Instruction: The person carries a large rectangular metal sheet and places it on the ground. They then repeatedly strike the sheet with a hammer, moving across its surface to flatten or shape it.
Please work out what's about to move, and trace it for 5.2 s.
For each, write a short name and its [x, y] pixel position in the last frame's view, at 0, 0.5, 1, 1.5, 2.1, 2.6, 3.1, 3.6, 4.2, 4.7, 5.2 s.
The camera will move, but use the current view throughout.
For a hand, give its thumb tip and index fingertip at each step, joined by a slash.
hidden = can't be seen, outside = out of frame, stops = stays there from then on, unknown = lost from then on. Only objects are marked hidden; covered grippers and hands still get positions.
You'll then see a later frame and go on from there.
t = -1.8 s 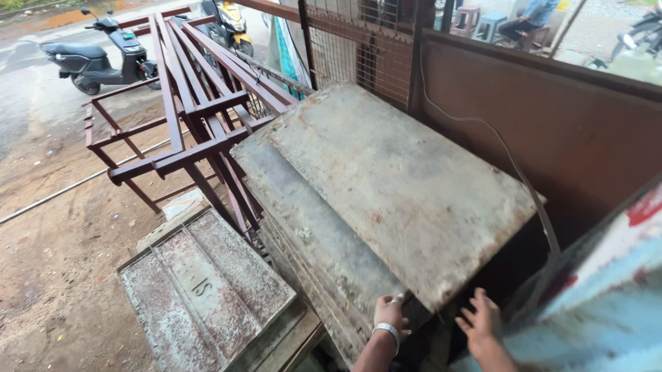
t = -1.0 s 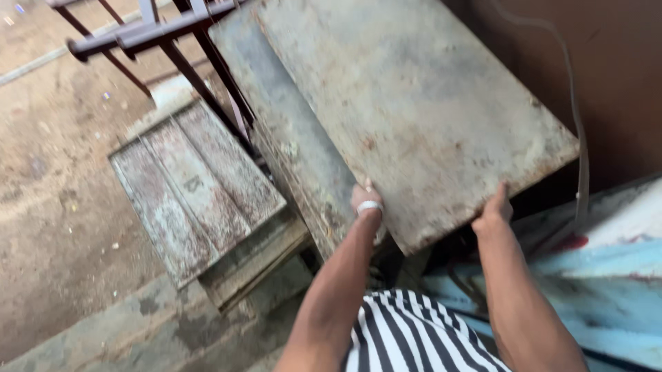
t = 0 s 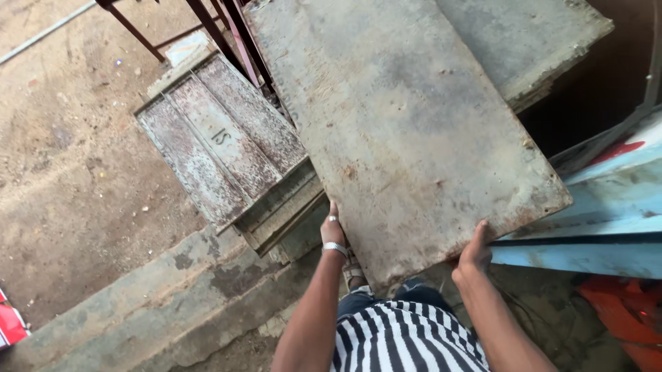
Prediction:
large rusty rectangular metal sheet: [403, 129] [386, 136] [434, 169] [436, 181] [440, 173] [468, 140] [464, 212] [410, 330] [380, 354] [354, 341] [334, 324]
left hand: [335, 205]/[345, 210] [323, 187]/[329, 193] [376, 218]/[379, 236] [307, 169]/[322, 175] [319, 165]/[328, 166] [353, 107]/[342, 113] [388, 104]/[391, 112] [414, 201]/[417, 209] [452, 287]/[458, 285] [429, 286]/[430, 290] [394, 266]/[398, 267]
right hand: [485, 222]/[471, 234] [480, 230]/[493, 246] [382, 279]/[376, 272] [424, 302]/[402, 293] [457, 329]/[453, 321] [569, 293]/[574, 285] outside outside outside outside outside

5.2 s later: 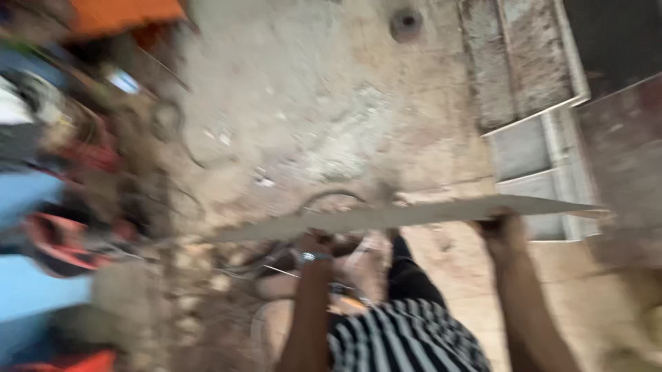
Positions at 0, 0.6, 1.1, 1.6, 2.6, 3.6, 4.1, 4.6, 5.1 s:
large rusty rectangular metal sheet: [398, 215] [387, 208] [364, 212] [359, 220] [402, 221] hidden hidden [347, 201] [364, 197]
left hand: [323, 235]/[320, 232] [320, 265]/[321, 265] [317, 276]/[325, 269] [345, 296]/[348, 291] [432, 288]/[423, 292] unknown
right hand: [504, 200]/[501, 202] [458, 162]/[454, 158] [416, 138]/[408, 139] [379, 132]/[374, 134] [398, 117]/[399, 121] unknown

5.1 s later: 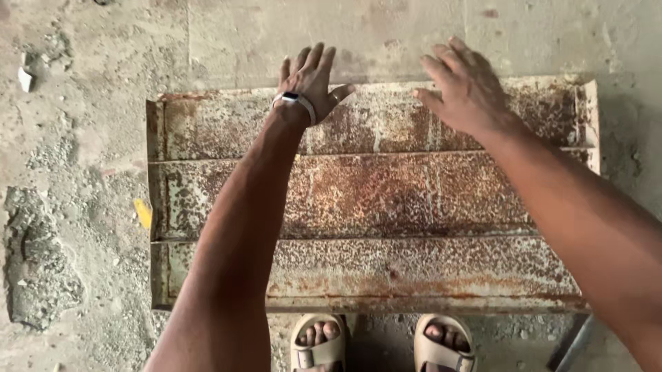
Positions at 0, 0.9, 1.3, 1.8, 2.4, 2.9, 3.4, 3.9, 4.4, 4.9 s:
large rusty rectangular metal sheet: [374, 194] [428, 171] [401, 170] [399, 174] [389, 173] [379, 169] [384, 166] stops
metal-handled hammer: [574, 336] [574, 336] [574, 336] [574, 336] [574, 336] [574, 336] [574, 336] [574, 336] outside outside
left hand: [351, 91]/[330, 50] [382, 138]/[384, 130] [381, 134]/[376, 130] [398, 136]/[394, 134] [392, 138]/[381, 127] [380, 144]/[376, 130] [410, 166]/[413, 128] [524, 237]/[550, 181] [580, 271]/[632, 245] [574, 254]/[624, 233]
right hand: [418, 95]/[425, 56] [459, 136]/[453, 124] [456, 139]/[450, 129] [461, 139]/[471, 127] [473, 140]/[475, 127] [479, 142]/[478, 133] [504, 158]/[505, 136] [622, 338]/[644, 351] [617, 346]/[637, 347] outside

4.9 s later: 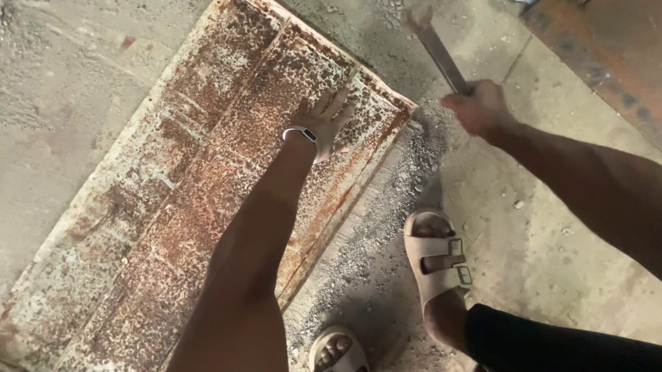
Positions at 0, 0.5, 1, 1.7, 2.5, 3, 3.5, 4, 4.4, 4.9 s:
metal-handled hammer: [447, 65] outside [289, 10] [271, 31] [298, 55] outside outside [294, 43] [285, 93] [249, 26]
left hand: [344, 150]/[352, 101] [302, 145]/[254, 106] [287, 157]/[247, 125] [283, 153]/[245, 124] [309, 234]/[262, 198] [335, 262]/[299, 200] [334, 261]/[299, 200] [336, 257]/[300, 199] [321, 233]/[269, 191] [281, 233]/[236, 210]
right hand: [445, 98]/[452, 103] outside [309, 48]/[313, 48] [291, 44]/[308, 56] [310, 68]/[331, 77] outside [310, 22]/[323, 33] [313, 59]/[323, 63] [303, 97]/[316, 94] [243, 54]/[247, 47]

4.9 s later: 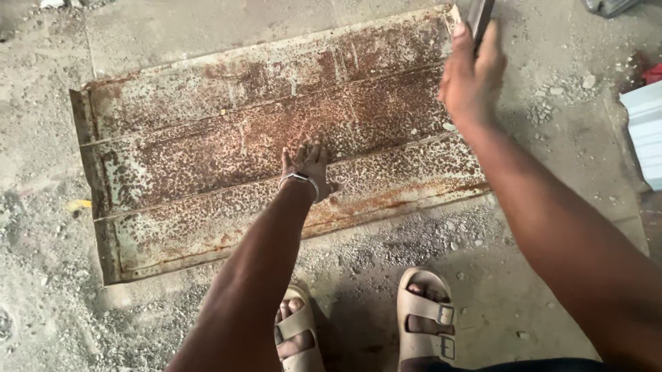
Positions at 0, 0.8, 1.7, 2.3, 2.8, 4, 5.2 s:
metal-handled hammer: [480, 19] [392, 76] [364, 124] [336, 71] [379, 31] [313, 56] [290, 139]
left hand: [345, 183]/[327, 143] [336, 181]/[326, 144] [266, 175]/[248, 145] [287, 190]/[269, 169] [289, 195]/[275, 189] [269, 218]/[261, 168] [243, 222]/[243, 174]
right hand: [461, 31]/[460, 33] [388, 103]/[399, 106] [373, 148]/[382, 150] [331, 97]/[343, 93] [360, 52]/[367, 52] [314, 88]/[334, 101] [313, 161]/[320, 156]

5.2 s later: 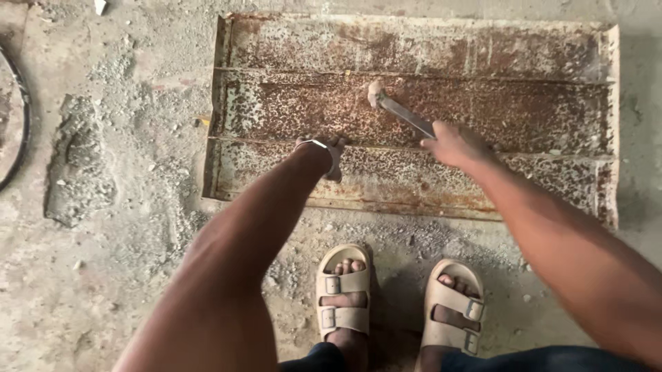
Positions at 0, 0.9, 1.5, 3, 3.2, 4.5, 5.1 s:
metal-handled hammer: [408, 116] [412, 40] [390, 64] [339, 113] [328, 114] [285, 79] [251, 80]
left hand: [335, 181]/[344, 136] [336, 179]/[347, 139] [339, 171]/[342, 137] [362, 122]/[365, 143] [340, 131]/[331, 139] [294, 94]/[282, 102] [257, 94]/[250, 111]
right hand: [425, 144]/[430, 141] [410, 63]/[417, 80] [405, 90]/[419, 102] [352, 151]/[351, 148] [376, 169]/[377, 149] [444, 168]/[451, 142] [447, 166]/[452, 141]

